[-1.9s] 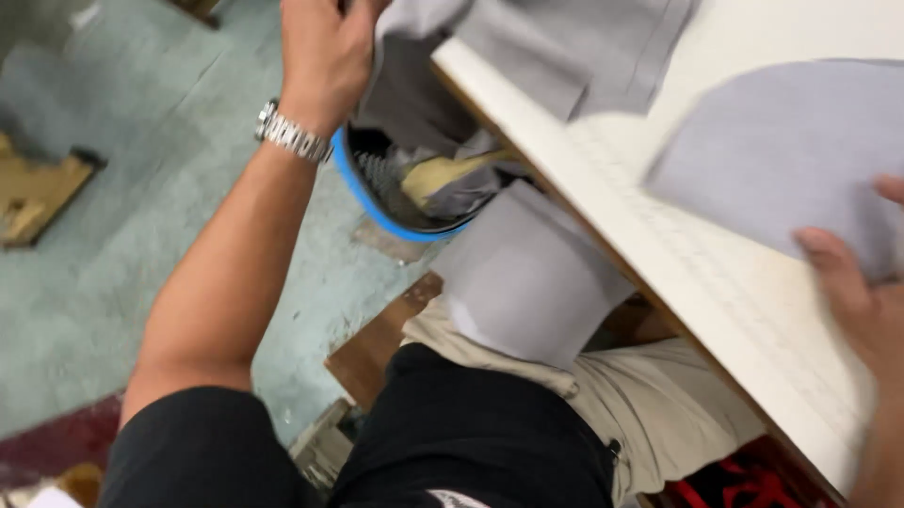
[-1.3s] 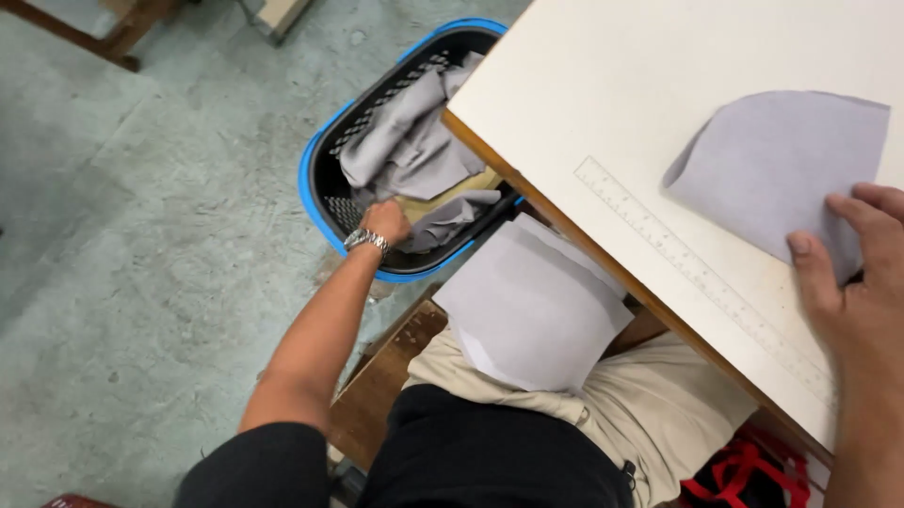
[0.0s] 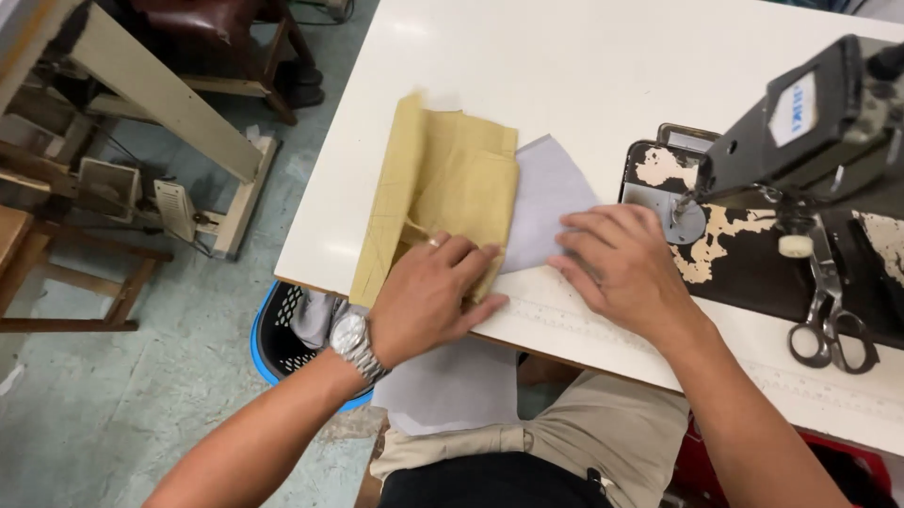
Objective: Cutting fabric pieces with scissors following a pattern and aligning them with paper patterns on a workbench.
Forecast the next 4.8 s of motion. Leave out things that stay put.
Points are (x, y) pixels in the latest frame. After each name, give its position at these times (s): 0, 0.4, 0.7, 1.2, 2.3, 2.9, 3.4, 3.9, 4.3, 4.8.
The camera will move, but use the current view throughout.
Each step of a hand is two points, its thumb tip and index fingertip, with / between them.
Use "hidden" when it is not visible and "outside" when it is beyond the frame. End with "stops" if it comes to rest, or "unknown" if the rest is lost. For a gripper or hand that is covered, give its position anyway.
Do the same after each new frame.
yellow paper pattern: (441, 198) (395, 179) (386, 181) (450, 182) (406, 214) (417, 200) (437, 177) (443, 183) (419, 210) (415, 221)
folded lavender-grey fabric piece: (544, 200) (581, 225) stops
left hand: (495, 296)/(494, 252) (396, 236)/(392, 197) (373, 218)/(378, 180) (488, 268)/(450, 219) unknown
right hand: (554, 260)/(560, 241) (438, 246)/(465, 220) (521, 205)/(525, 210) (575, 220)/(621, 174) (559, 240)/(585, 209) (548, 236)/(583, 202) (567, 257)/(579, 246) (568, 293)/(553, 251) (563, 304)/(554, 262) (569, 311)/(560, 262)

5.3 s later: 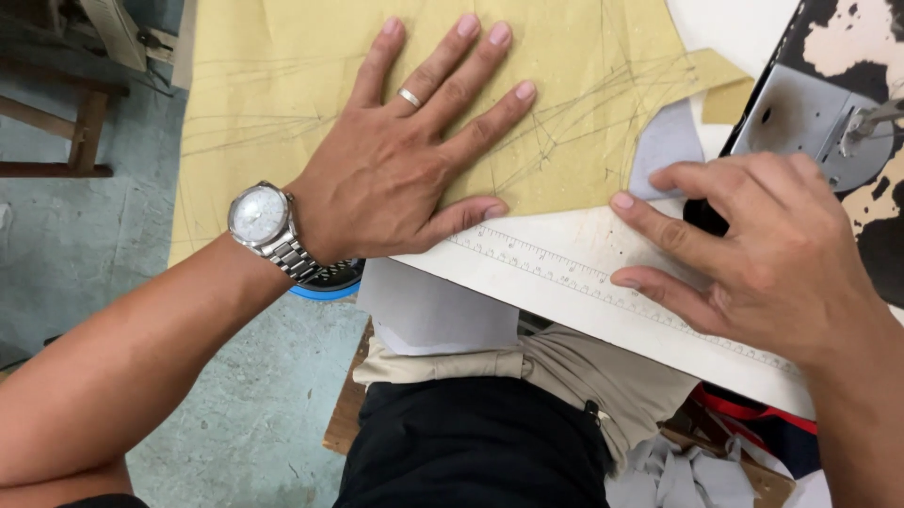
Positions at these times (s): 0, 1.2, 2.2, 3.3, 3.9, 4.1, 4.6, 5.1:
yellow paper pattern: (417, 99) (419, 61) (400, 64) (391, 64) (394, 63) (395, 61) (378, 75) (354, 62)
folded lavender-grey fabric piece: (667, 147) (660, 157) (643, 138) (657, 134) (659, 130) (657, 128) (648, 119) (622, 107)
left hand: (508, 210)/(535, 82) (518, 209)/(596, 117) (490, 209)/(571, 119) (486, 185)/(558, 124) (486, 189)/(564, 123) (486, 189)/(563, 121) (598, 167)/(656, 85) (572, 156)/(608, 69)
right hand: (611, 281)/(616, 203) (629, 207)/(655, 134) (632, 191)/(635, 109) (562, 310)/(630, 201) (521, 351)/(595, 193) (518, 346)/(589, 194) (513, 337)/(592, 182) (498, 351)/(571, 196)

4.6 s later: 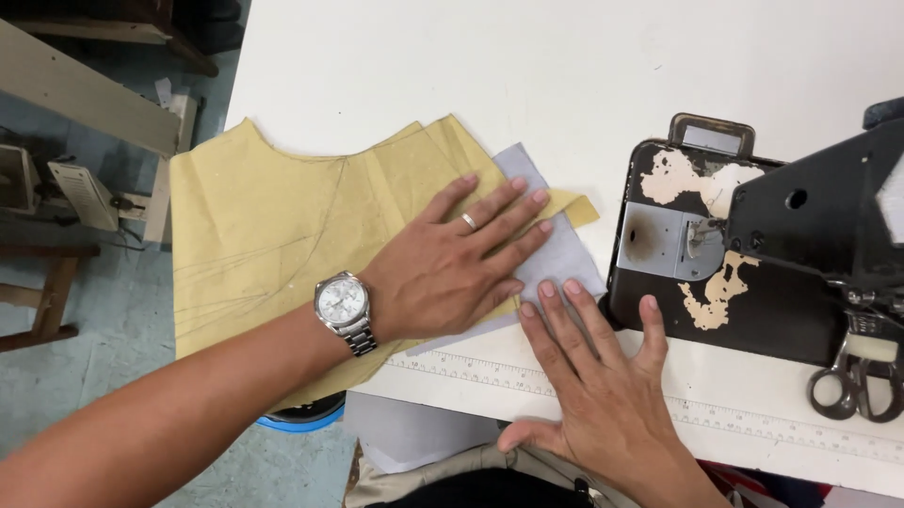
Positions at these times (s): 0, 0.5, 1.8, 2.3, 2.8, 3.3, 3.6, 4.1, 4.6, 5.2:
yellow paper pattern: (346, 254) (327, 253) (345, 263) (371, 241) (371, 249) (364, 257) (365, 253) stops
folded lavender-grey fabric piece: (554, 254) (534, 247) (542, 260) (571, 260) stops
left hand: (526, 294)/(554, 228) (505, 291)/(516, 227) (482, 293)/(484, 204) (532, 271)/(533, 185) (447, 322)/(451, 234) (448, 337)/(456, 244) (449, 341)/(456, 244) (450, 344)/(456, 243) (454, 345)/(458, 247) (450, 349)/(475, 256)
right hand: (490, 447)/(525, 305) (481, 462)/(511, 321) (501, 430)/(534, 306) (501, 417)/(531, 305) (505, 411)/(534, 302) (509, 411)/(531, 305) (512, 420)/(536, 307) (512, 420)/(535, 307) (517, 427)/(540, 311) (527, 416)/(552, 311)

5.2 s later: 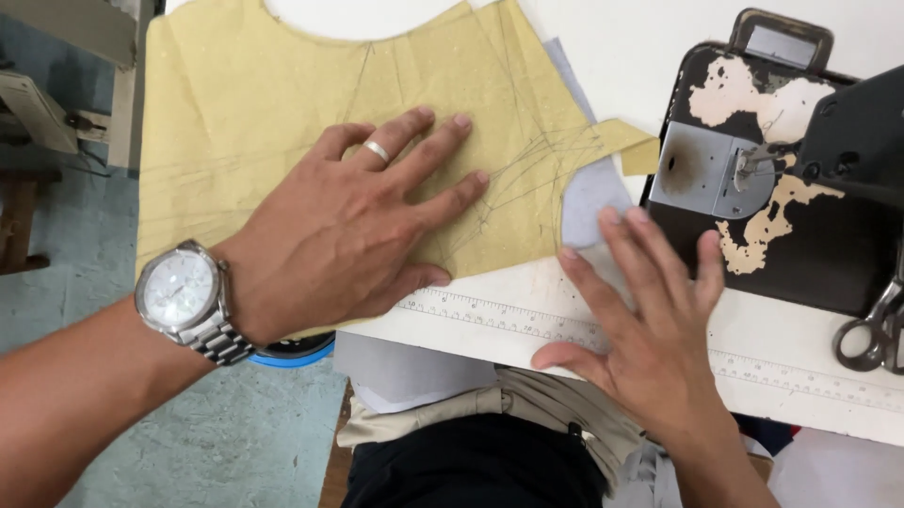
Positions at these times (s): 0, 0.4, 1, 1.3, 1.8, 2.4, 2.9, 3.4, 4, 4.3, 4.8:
yellow paper pattern: (353, 162) (344, 169) (341, 182) (330, 179) (333, 184) (346, 183) stops
folded lavender-grey fabric piece: (593, 195) (593, 195) (573, 208) (569, 197) (572, 191) (563, 226) (562, 224) (564, 235) stops
left hand: (448, 285)/(482, 179) (439, 297)/(470, 194) (431, 303)/(462, 203) (424, 305)/(453, 205) (426, 299)/(450, 200) (427, 298)/(459, 186) (427, 305)/(463, 185) (421, 308)/(466, 193) (420, 302)/(467, 191) (436, 296)/(468, 186) (429, 282)/(445, 175)
right hand: (531, 359)/(567, 246) (493, 260)/(505, 193) (555, 243)/(568, 217) (529, 260)/(529, 198) (523, 252)/(533, 211) (513, 259)/(521, 209) (516, 255)/(522, 210) (527, 263)/(524, 221) (533, 263)/(526, 228) stops

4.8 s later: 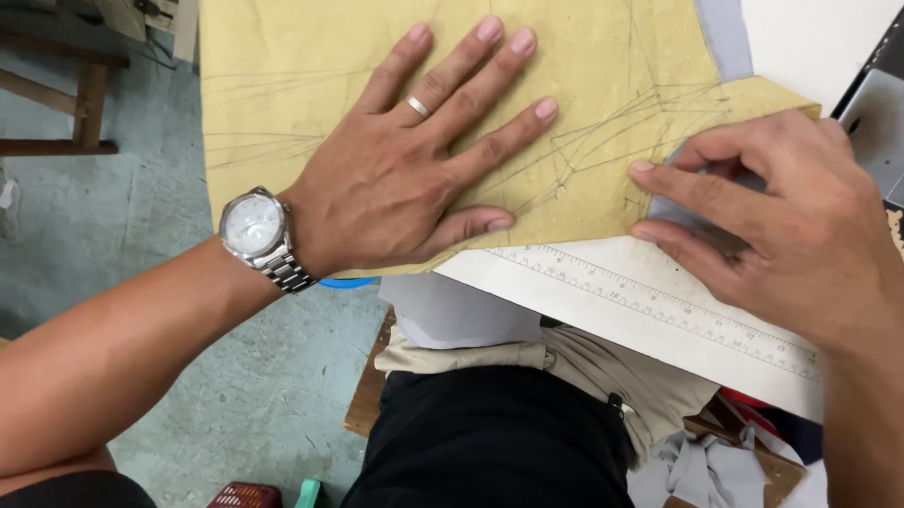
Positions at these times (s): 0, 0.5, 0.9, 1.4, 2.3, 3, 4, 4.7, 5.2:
yellow paper pattern: (445, 99) (438, 95) (436, 91) (430, 84) (430, 86) (432, 102) (436, 108) stops
folded lavender-grey fabric piece: (681, 198) (684, 199) (688, 176) (698, 159) (711, 166) (698, 176) (699, 177) (701, 187) (697, 184)
left hand: (520, 225)/(560, 102) (518, 251)/(552, 111) (523, 242)/(614, 128) (528, 229)/(642, 133) (538, 191)/(645, 132) (534, 201)/(607, 65) (496, 232)/(562, 23) (512, 233)/(535, 215) (506, 233)/(539, 198)
right hand: (633, 226)/(642, 174) (641, 221)/(641, 181) (637, 221)/(637, 182) (661, 183)/(689, 135) (716, 114)/(777, 100) (619, 216)/(669, 130) (634, 220)/(667, 125) stops

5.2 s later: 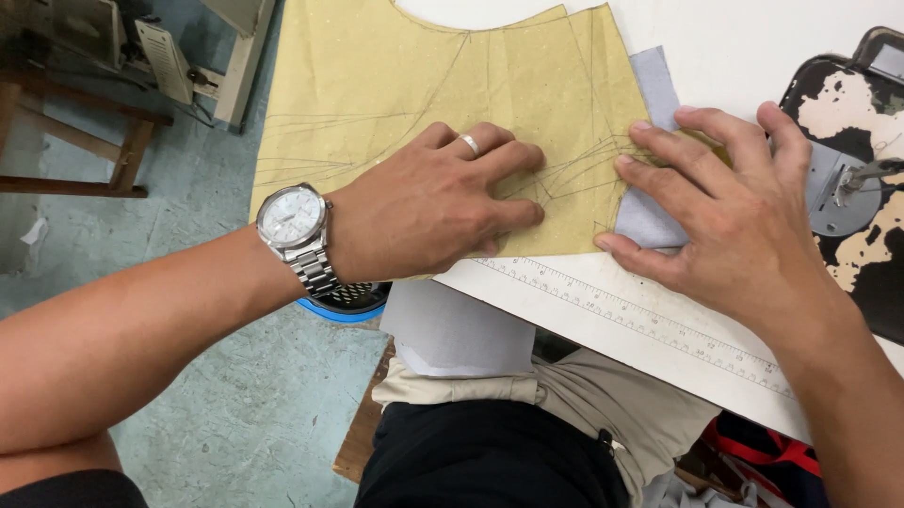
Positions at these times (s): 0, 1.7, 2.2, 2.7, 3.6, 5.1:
yellow paper pattern: (445, 141) hidden hidden hidden (456, 122) (522, 113)
folded lavender-grey fabric piece: (650, 209) (689, 209) (689, 209) (689, 209) (689, 209) (815, 219)
right hand: (598, 241)/(623, 164) outside outside outside outside (712, 289)/(747, 256)

